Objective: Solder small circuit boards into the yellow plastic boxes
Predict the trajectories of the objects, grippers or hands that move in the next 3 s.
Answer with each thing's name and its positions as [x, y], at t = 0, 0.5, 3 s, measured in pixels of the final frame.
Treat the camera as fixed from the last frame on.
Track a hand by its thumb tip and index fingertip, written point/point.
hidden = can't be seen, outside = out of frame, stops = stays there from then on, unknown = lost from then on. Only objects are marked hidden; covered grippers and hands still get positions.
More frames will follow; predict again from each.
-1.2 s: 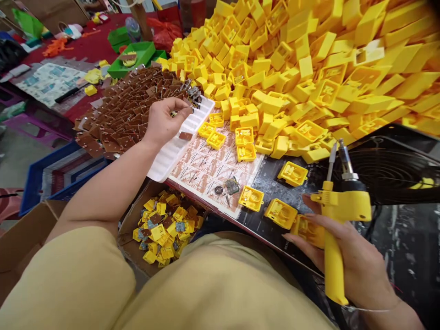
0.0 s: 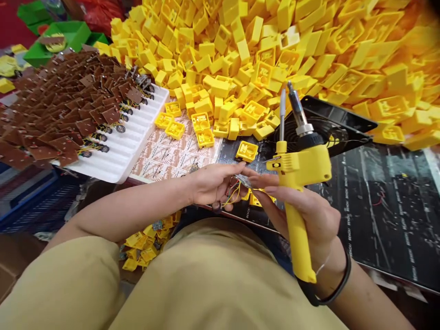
yellow soldering gun: [299, 174] [308, 171] [306, 234]
small wired circuit board: [243, 181] [262, 180] hidden
left hand: [255, 168]/[261, 178] [236, 183]/[243, 167] [230, 185]/[227, 186]
right hand: [254, 198]/[257, 193] [263, 190]/[269, 183] [299, 241]/[311, 238]

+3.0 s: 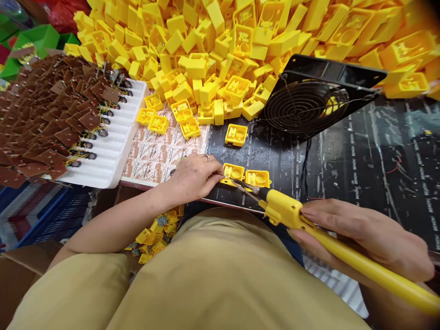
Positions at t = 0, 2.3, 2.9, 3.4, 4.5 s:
yellow soldering gun: [296, 218] hidden [288, 208] [319, 185] [271, 168]
yellow plastic box: [159, 124] [159, 124] [159, 124] [159, 124] [170, 133]
yellow plastic box: [146, 116] [146, 116] [146, 116] [146, 116] [152, 124]
left hand: [220, 175]/[218, 177] [222, 166]/[219, 168] [222, 165]/[218, 168] [224, 166]/[218, 169] [176, 142]/[170, 123]

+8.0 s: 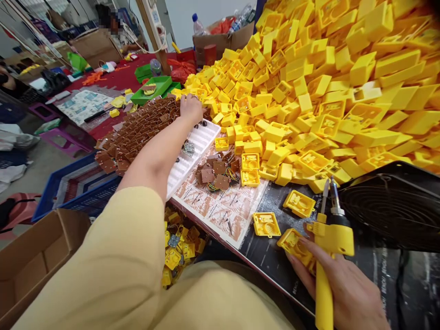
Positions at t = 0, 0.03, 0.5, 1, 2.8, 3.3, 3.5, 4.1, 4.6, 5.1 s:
yellow soldering gun: [331, 244] [331, 244] [328, 245] [330, 244] hidden hidden hidden [388, 276] [392, 289] [355, 285]
small wired circuit board: hidden hidden hidden hidden [206, 116] [253, 229] [282, 257] [297, 268] [293, 281] [266, 266]
bunch of brown circuit boards: [203, 112] [203, 112] [234, 157] [236, 165] stops
left hand: [215, 107]/[204, 107] [213, 104]/[203, 106] [234, 139]/[224, 149] [201, 105]/[198, 108] [203, 103]/[202, 106] [262, 219]/[256, 219] [287, 250]/[283, 248] [310, 257]/[282, 251] [278, 273]/[301, 265] [274, 239]/[274, 247]

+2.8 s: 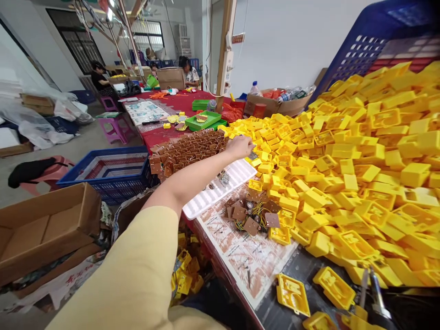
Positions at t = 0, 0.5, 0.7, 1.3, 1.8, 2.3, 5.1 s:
small wired circuit board: [252, 156] [292, 290] outside outside outside outside [270, 285]
left hand: [255, 145]/[252, 147] [304, 282]/[299, 280] outside/[324, 329] outside outside [324, 312]/[318, 322] [294, 288]/[291, 287]

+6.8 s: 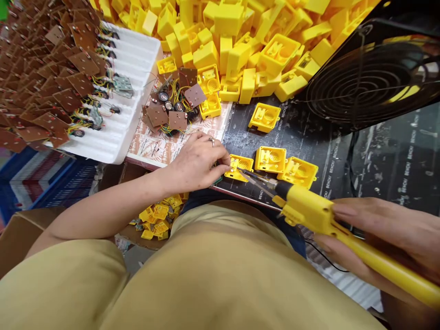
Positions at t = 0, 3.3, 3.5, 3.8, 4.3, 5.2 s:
yellow soldering gun: hidden hidden hidden [409, 95] [403, 102] [396, 176]
small wired circuit board: [217, 178] [198, 172] stops
small wired circuit board: hidden hidden [254, 120] [279, 143] [274, 136] hidden

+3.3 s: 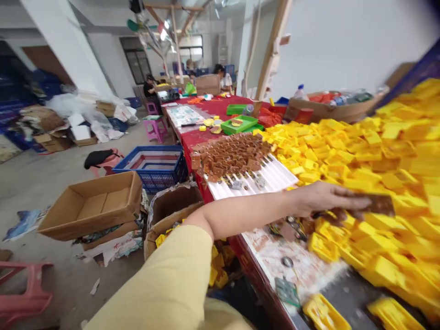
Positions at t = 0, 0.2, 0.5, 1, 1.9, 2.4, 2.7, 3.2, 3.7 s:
small wired circuit board: hidden [423, 325] outside outside hidden hidden hidden hidden hidden

